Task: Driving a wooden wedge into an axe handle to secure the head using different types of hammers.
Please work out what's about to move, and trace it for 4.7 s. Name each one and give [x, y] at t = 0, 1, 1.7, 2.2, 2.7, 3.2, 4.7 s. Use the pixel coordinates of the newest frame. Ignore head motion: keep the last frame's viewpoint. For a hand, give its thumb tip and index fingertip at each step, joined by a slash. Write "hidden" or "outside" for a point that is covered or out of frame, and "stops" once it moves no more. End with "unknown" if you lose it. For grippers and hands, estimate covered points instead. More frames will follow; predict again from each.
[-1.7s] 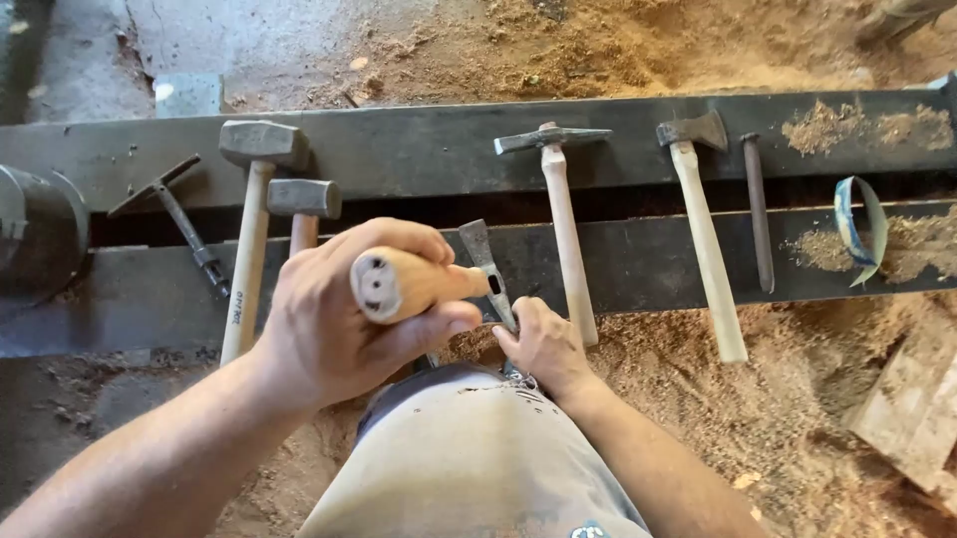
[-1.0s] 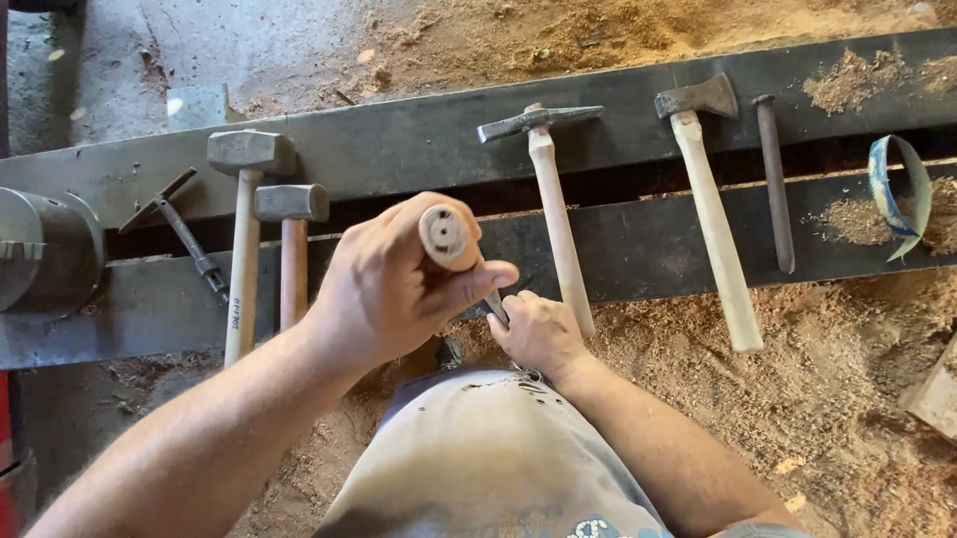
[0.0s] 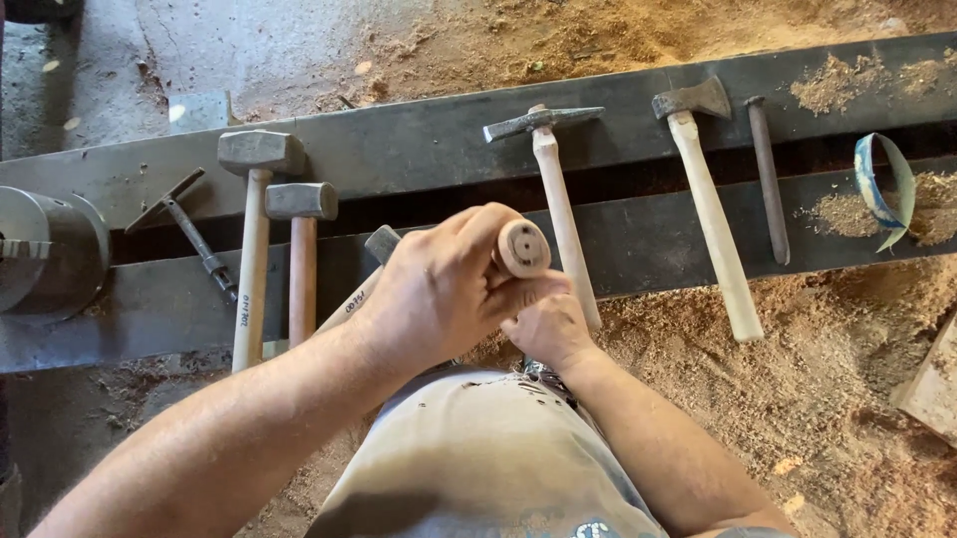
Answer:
turned wooden handle: [517, 254] [544, 228] [537, 249] [559, 249] [499, 275] [504, 264] [529, 238]
small metal pick hammer head: [509, 300] [542, 298] [499, 290] [487, 261] [485, 258] [484, 254] [494, 257]
left hand: [562, 291]/[519, 243] [585, 238]/[538, 226] [535, 297]/[483, 274] [513, 296]/[469, 260] [504, 291]/[499, 292] [506, 305]/[476, 257] [507, 302]/[475, 254]
right hand: [500, 311]/[525, 323] [606, 261]/[601, 205] [474, 265]/[506, 266] [509, 252]/[527, 265] [436, 283]/[469, 287] [451, 274]/[473, 275] [619, 135]/[541, 200]

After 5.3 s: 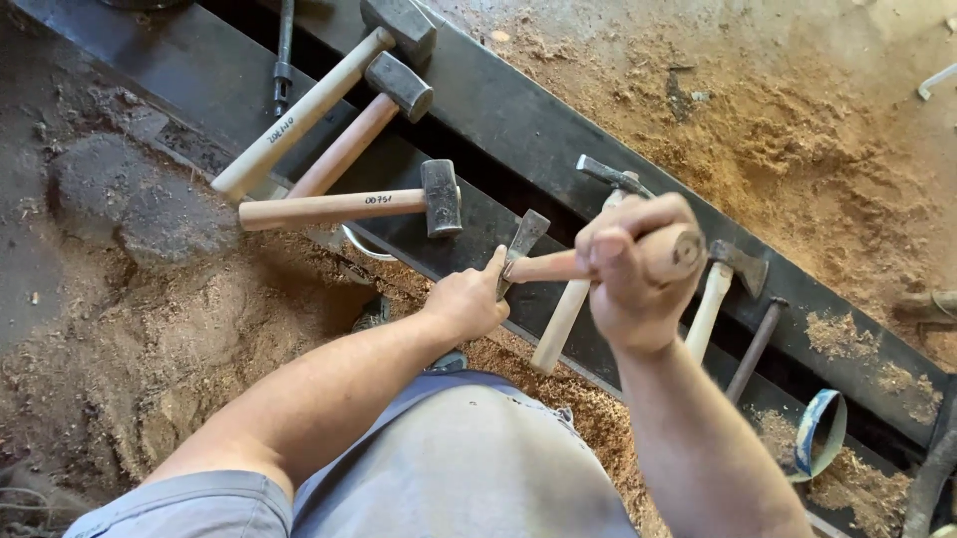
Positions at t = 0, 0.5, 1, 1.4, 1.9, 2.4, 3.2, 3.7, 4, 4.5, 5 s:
turned wooden handle: [606, 262] [613, 254] [624, 262] [611, 267] [605, 261] [550, 224] [515, 212] [514, 211] [509, 212] [512, 217] [543, 234]
small metal pick hammer head: [516, 259] [511, 261] [513, 263] [557, 278] [554, 305] [523, 309] [483, 288] [481, 292] [470, 289] [471, 292] [490, 276]
short sledgehammer with marked wooden handle: [356, 205] [356, 205] [356, 205] [356, 205] [366, 203] [363, 202] [368, 208] [298, 175] [262, 59] [363, 182] [329, 174]
left hand: [498, 308]/[501, 253] [500, 303]/[501, 251] [514, 310]/[503, 251] [478, 335]/[480, 280] [356, 255]/[383, 199] [351, 245]/[368, 186] [337, 219]/[372, 184] [288, 227]/[301, 211] [150, 197]/[138, 188] [250, 285]/[338, 224] [283, 241]/[346, 182]
right hand: [615, 228]/[613, 243] [549, 225]/[579, 250] [557, 233]/[581, 261] [555, 236]/[567, 270] [553, 232]/[571, 263] [500, 199]/[531, 235] [468, 186]/[487, 221] [469, 185]/[491, 221] [465, 187]/[491, 222] [475, 198]/[501, 240] [506, 205]/[522, 238]

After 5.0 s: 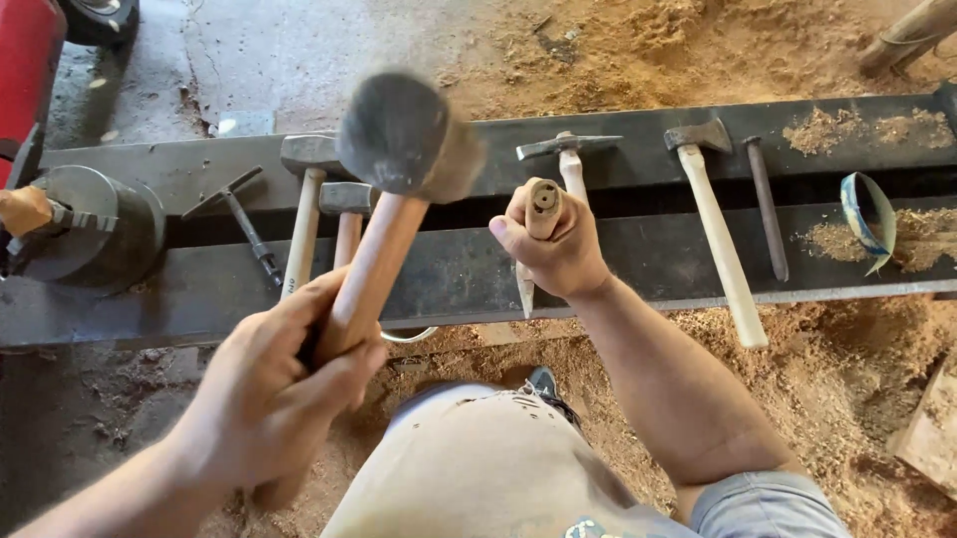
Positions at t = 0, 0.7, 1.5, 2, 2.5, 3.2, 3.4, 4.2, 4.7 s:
turned wooden handle: [538, 223] [527, 231] [552, 227] [552, 219] [612, 177] [660, 177] [695, 140] [611, 202] [591, 208]
small metal pick hammer head: [523, 279] [481, 261] [472, 250] [526, 251] stops
short sledgehammer with marked wooden handle: [363, 291] [402, 317] stops
left hand: [374, 353]/[383, 286] [403, 341]/[403, 295] [522, 311]/[491, 277] [539, 282]/[508, 244] [538, 286]/[518, 245] stops
right hand: [497, 222]/[526, 237] [489, 213]/[542, 249] [534, 215]/[565, 228] [571, 200]/[595, 202] [639, 119]/[652, 142] [740, 114]/[718, 141] [815, 74]/[829, 116] [658, 181]/[675, 185] [612, 201]/[634, 202]

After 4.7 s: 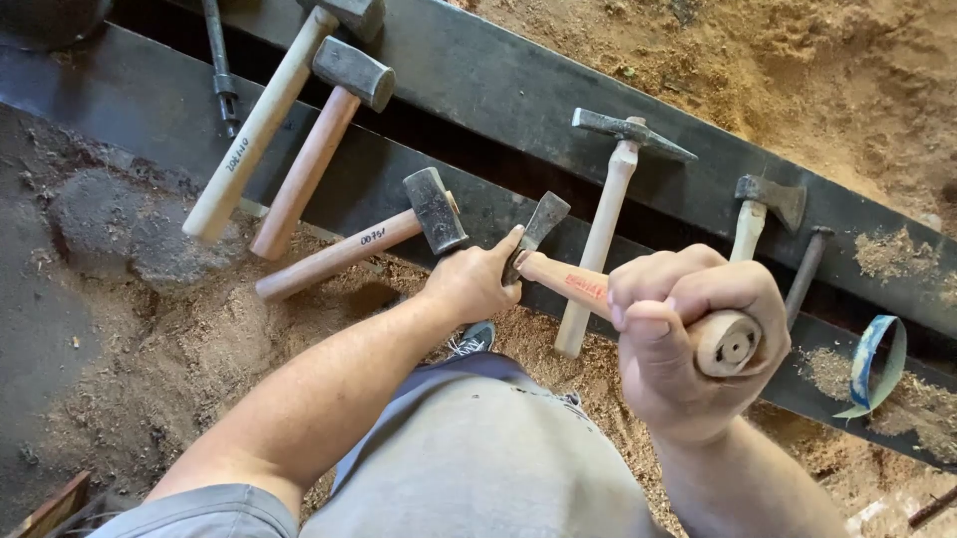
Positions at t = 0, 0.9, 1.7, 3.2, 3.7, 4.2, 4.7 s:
turned wooden handle: [616, 299] [667, 301] [649, 322] [638, 300] [631, 295] [634, 310] [609, 283]
small metal pick hammer head: [528, 245] [506, 275] [579, 355] [566, 346] [564, 351] [558, 351] [551, 339]
short sledgehammer with marked wooden handle: [363, 242] [363, 242] [366, 241] [551, 265] [532, 272] [552, 292] [462, 296]
left hand: [512, 284]/[518, 224] [524, 292]/[497, 272] [371, 317]/[380, 260] outside outside/[565, 526] outside/[578, 484] outside/[463, 526]
right hand: [649, 317]/[674, 318] [599, 272]/[619, 306] [586, 279]/[590, 346] [594, 290]/[603, 312] [585, 276]/[630, 327] [571, 274]/[615, 327] [566, 263]/[585, 278]

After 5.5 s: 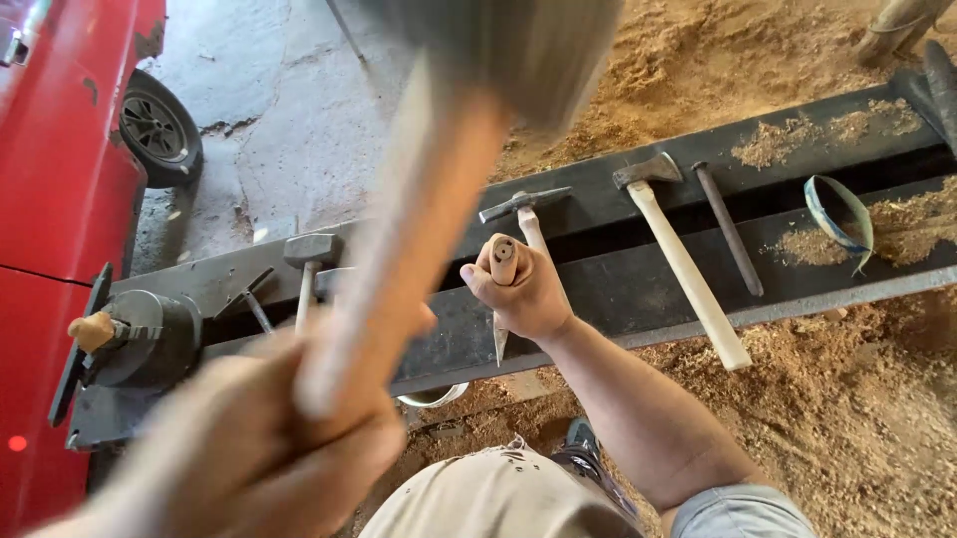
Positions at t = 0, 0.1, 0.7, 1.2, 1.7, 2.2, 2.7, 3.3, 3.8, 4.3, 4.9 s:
turned wooden handle: [502, 266] [515, 275] [495, 269] [496, 268] [444, 282] [411, 285] [421, 285] [427, 279] [434, 274] [439, 282] [446, 282]
small metal pick hammer head: [499, 332] [500, 333] [493, 334] [482, 348] [420, 329] [373, 345] [389, 340] [414, 337] [428, 332] [436, 329] [445, 326]
short sledgehammer with marked wooden handle: [396, 254] [429, 339] [414, 318] [349, 449] [341, 515] outside outside [324, 506] [178, 367] [265, 358] [313, 336]
left hand: [377, 428]/[440, 339] [424, 441]/[430, 423] [413, 442]/[432, 384] outside/[370, 510] outside outside outside outside [187, 452]/[223, 418] [276, 416]/[300, 396] [326, 390]/[329, 386]
right hand: [466, 268]/[493, 285] [467, 280]/[487, 285] [471, 279]/[492, 287] [458, 274]/[475, 282] [421, 274]/[437, 288] [411, 254]/[418, 240] [408, 255]/[414, 261] [398, 254]/[406, 271] [403, 256]/[413, 270] [430, 269]/[447, 277] [427, 274]/[454, 271]

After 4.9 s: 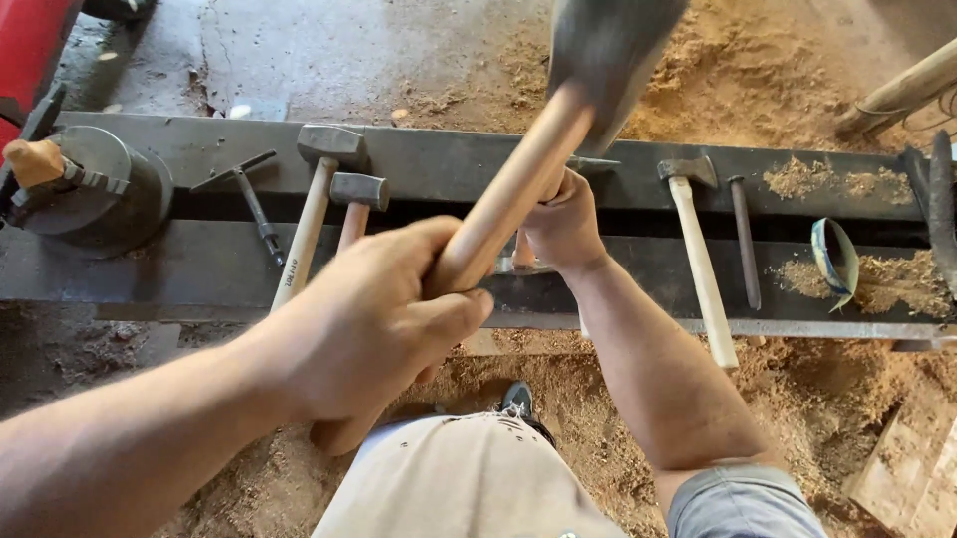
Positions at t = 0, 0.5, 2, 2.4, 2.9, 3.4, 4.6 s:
turned wooden handle: [534, 221] [533, 168] [570, 238] [566, 235] [560, 235] [568, 229] [529, 235]
small metal pick hammer head: [520, 266] hidden [540, 289] [537, 293] [537, 295] [533, 301] [484, 275]
short sledgehammer with marked wooden handle: [478, 239] [536, 244] [529, 300] [525, 281] [523, 262] [427, 374] [340, 460]
left hand: [487, 301]/[479, 298] [534, 337]/[513, 334] [523, 365]/[501, 372] [519, 391]/[512, 388] [500, 391]/[467, 393] [422, 471]/[437, 438] [338, 524]/[346, 489]
right hand: [511, 207]/[552, 212] [495, 182]/[527, 208] [554, 232]/[586, 254] [540, 239]/[583, 258] [527, 235]/[549, 246] [523, 225]/[550, 254] [510, 222]/[526, 174]

